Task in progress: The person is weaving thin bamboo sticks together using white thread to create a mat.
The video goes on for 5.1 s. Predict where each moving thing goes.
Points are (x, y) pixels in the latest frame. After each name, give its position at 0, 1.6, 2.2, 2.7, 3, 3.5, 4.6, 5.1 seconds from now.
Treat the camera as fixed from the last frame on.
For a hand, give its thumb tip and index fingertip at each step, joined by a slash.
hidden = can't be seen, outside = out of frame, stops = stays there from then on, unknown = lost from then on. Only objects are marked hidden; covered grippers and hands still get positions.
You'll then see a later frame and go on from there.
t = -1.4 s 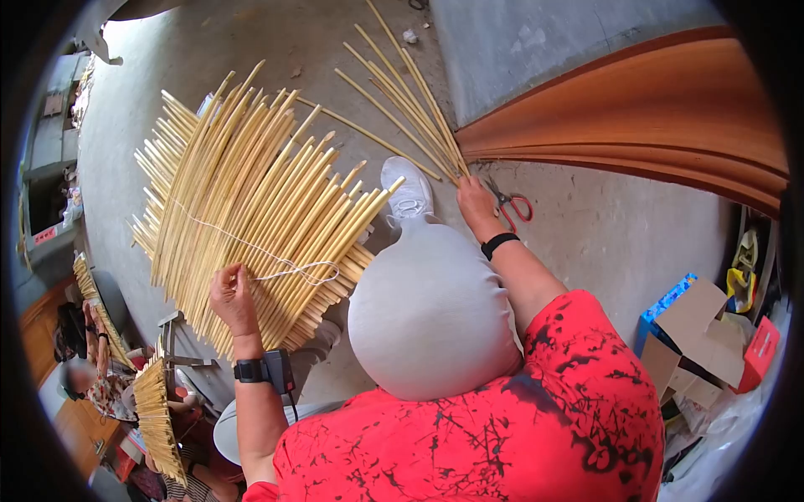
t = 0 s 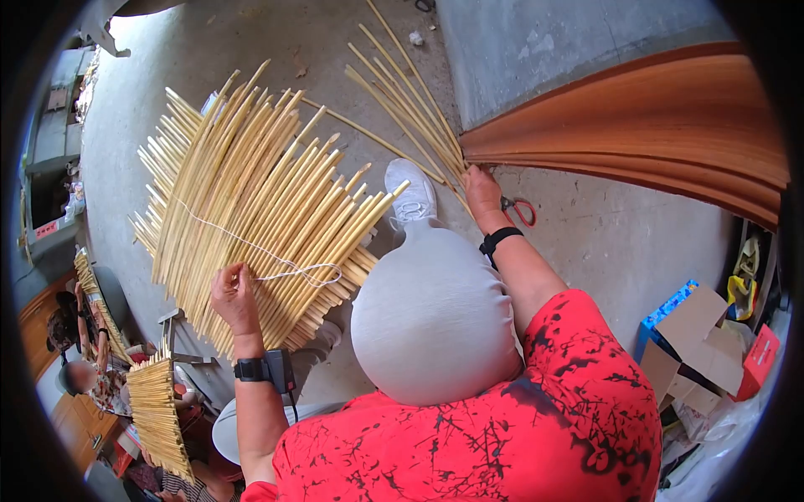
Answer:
white thread with needle: (294, 266) hidden (294, 266) (294, 268) (294, 266) (288, 274) (273, 339) (273, 339)
thin bamboo stick: hidden hidden hidden hidden hidden hidden (177, 400) (186, 382)
thin bamboo stick: hidden hidden hidden hidden hidden hidden (183, 411) (190, 391)
bunch of loose bamboo sticks: (412, 107) (413, 107) (412, 106) (415, 110) (414, 109) (409, 98) (354, 138) (354, 138)
right hand: (464, 173)/(469, 171) (462, 178)/(465, 176) (467, 174)/(468, 174) (452, 181)/(460, 181) (453, 183)/(456, 182) (472, 188)/(478, 184) (244, 433)/(246, 426) (207, 405)/(197, 407)

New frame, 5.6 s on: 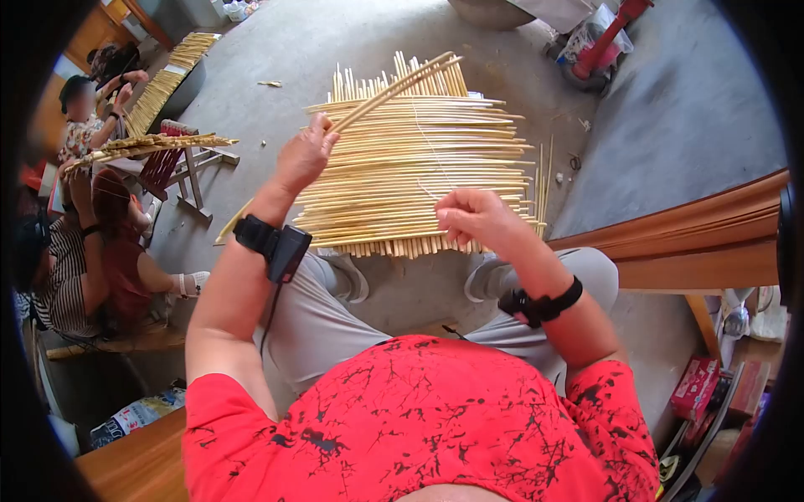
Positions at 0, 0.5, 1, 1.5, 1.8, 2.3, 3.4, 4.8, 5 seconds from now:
white thread with needle: (442, 173) (444, 176) (434, 157) (437, 155) (442, 168) (506, 158) (525, 156) (506, 106) (507, 101)
thin bamboo stick: (337, 127) (373, 142) (358, 137) (346, 126) (307, 104) (325, 108) (402, 167) (413, 87) (414, 94)
thin bamboo stick: (339, 131) (376, 145) (359, 139) (346, 128) (307, 107) (323, 112) (396, 183) stops
left hand: (341, 131)/(332, 126) (373, 142)/(364, 135) (357, 139)/(349, 131) (343, 132)/(335, 125) (313, 110)/(308, 109) (311, 58)/(309, 63) (376, 173)/(370, 176) (414, 82)/(414, 81) (413, 91)/(412, 89)
right hand: (440, 217)/(435, 220) (448, 187)/(450, 188) (419, 173)/(439, 174) (430, 169)/(438, 174) (439, 150)/(447, 150) (576, 121)/(573, 116) (606, 122)/(604, 116) (574, 133)/(572, 127) (572, 133)/(571, 128)

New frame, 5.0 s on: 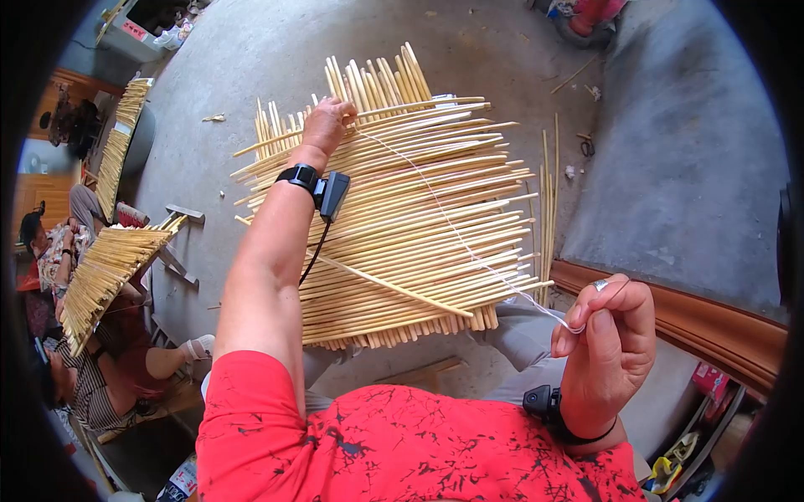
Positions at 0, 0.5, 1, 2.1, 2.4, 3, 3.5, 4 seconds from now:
white thread with needle: (465, 246) (460, 246) (445, 243) (424, 252) (438, 243) (436, 241) (432, 248) (432, 336)
thin bamboo stick: (357, 115) (356, 122) (353, 123) (351, 125) (355, 123) (354, 123) (342, 110) (360, 265)
left hand: (352, 114)/(351, 111) (341, 119)/(340, 114) (338, 120)/(339, 120) (348, 121)/(347, 118) (347, 119)/(345, 118) (348, 120)/(346, 117) (335, 107)/(332, 107) (351, 278)/(349, 273)
right hand: (596, 309)/(599, 297) (594, 309)/(594, 297) (586, 305)/(585, 296) (580, 307)/(577, 296) (575, 306)/(577, 294) (580, 302)/(575, 297) (573, 294)/(568, 280) (429, 375)/(426, 368)

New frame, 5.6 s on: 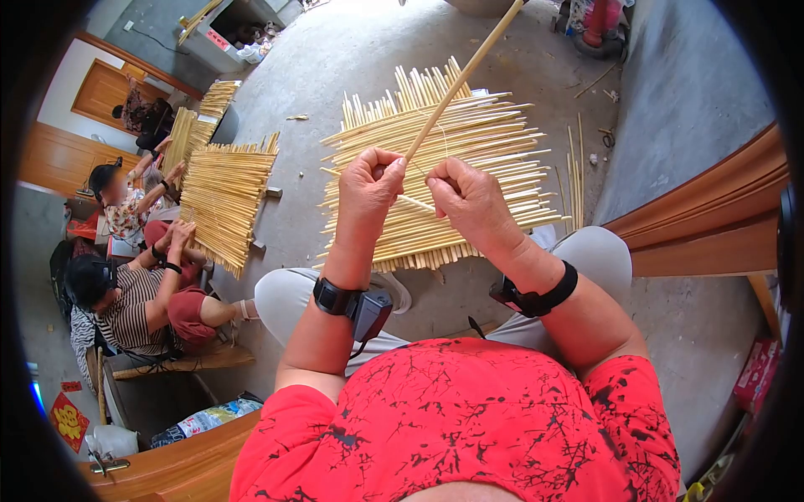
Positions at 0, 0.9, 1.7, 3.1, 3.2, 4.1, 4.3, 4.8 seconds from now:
white thread with needle: (446, 148) (447, 148) (445, 151) (435, 140) (435, 142) (429, 149) (441, 185) (440, 189)
thin bamboo stick: (406, 159) hidden (411, 158) (431, 168) (435, 172) (436, 177) (443, 158) (437, 156)
right hand: (435, 179)/(434, 182) (438, 179)/(437, 184) (440, 178)/(441, 180) (444, 173)/(446, 172) (446, 172)/(448, 171) (446, 171)/(449, 172) (452, 153)/(456, 155) (441, 146)/(443, 147)

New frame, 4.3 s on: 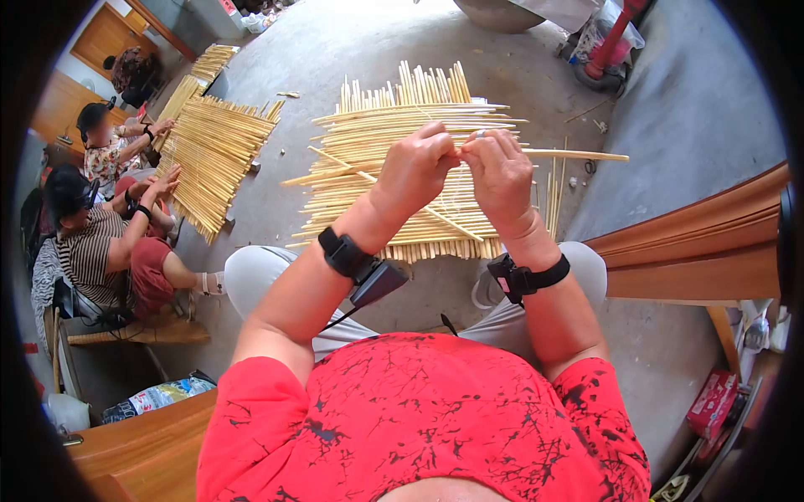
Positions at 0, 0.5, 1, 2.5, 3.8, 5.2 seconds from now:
white thread with needle: (452, 176) (450, 180) (452, 173) (508, 129) (494, 126) (500, 134)
thin bamboo stick: (457, 152) (451, 149) (433, 167) (415, 100) hidden hidden
left hand: (453, 153)/(446, 151) (447, 148)/(441, 147) (443, 163)/(439, 163) (408, 101)/(409, 100) unknown
right hand: (468, 148)/(472, 151) (459, 140)/(462, 141) (466, 136)/(467, 140) (691, 165)/(687, 173) (648, 135)/(634, 131) (619, 126)/(607, 113)

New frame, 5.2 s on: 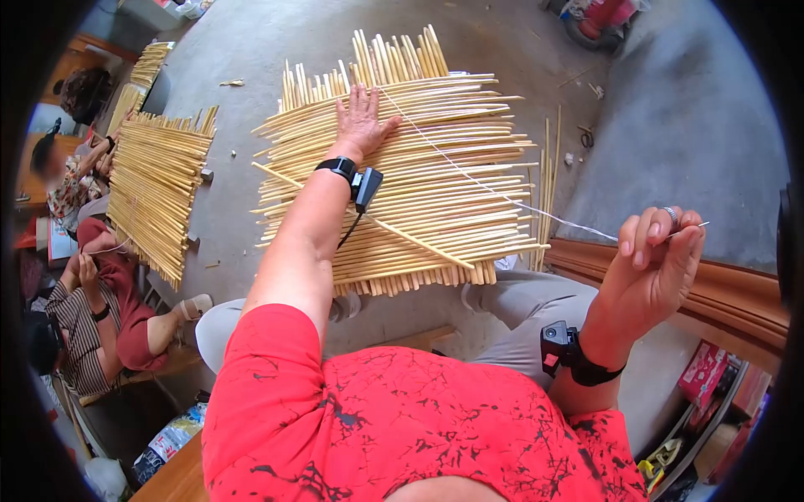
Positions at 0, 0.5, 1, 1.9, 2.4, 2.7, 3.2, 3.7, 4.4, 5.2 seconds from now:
white thread with needle: (513, 201) (510, 221) (484, 230) (494, 232) (468, 173) (463, 156) (436, 161) (426, 158) (432, 159) (473, 121)
thin bamboo stick: (367, 216) (367, 216) (361, 225) (293, 152) (353, 79) (367, 83) (360, 87) (360, 86) (361, 88) (367, 82)
right hand: (697, 236)/(688, 213) (689, 216)/(674, 207) (675, 192)/(663, 185) (673, 197)/(659, 195) (616, 190)/(608, 192) (613, 185)/(604, 192) (612, 187)/(604, 192) (605, 183)/(596, 187) (607, 177)/(597, 182) (596, 178)/(588, 187)

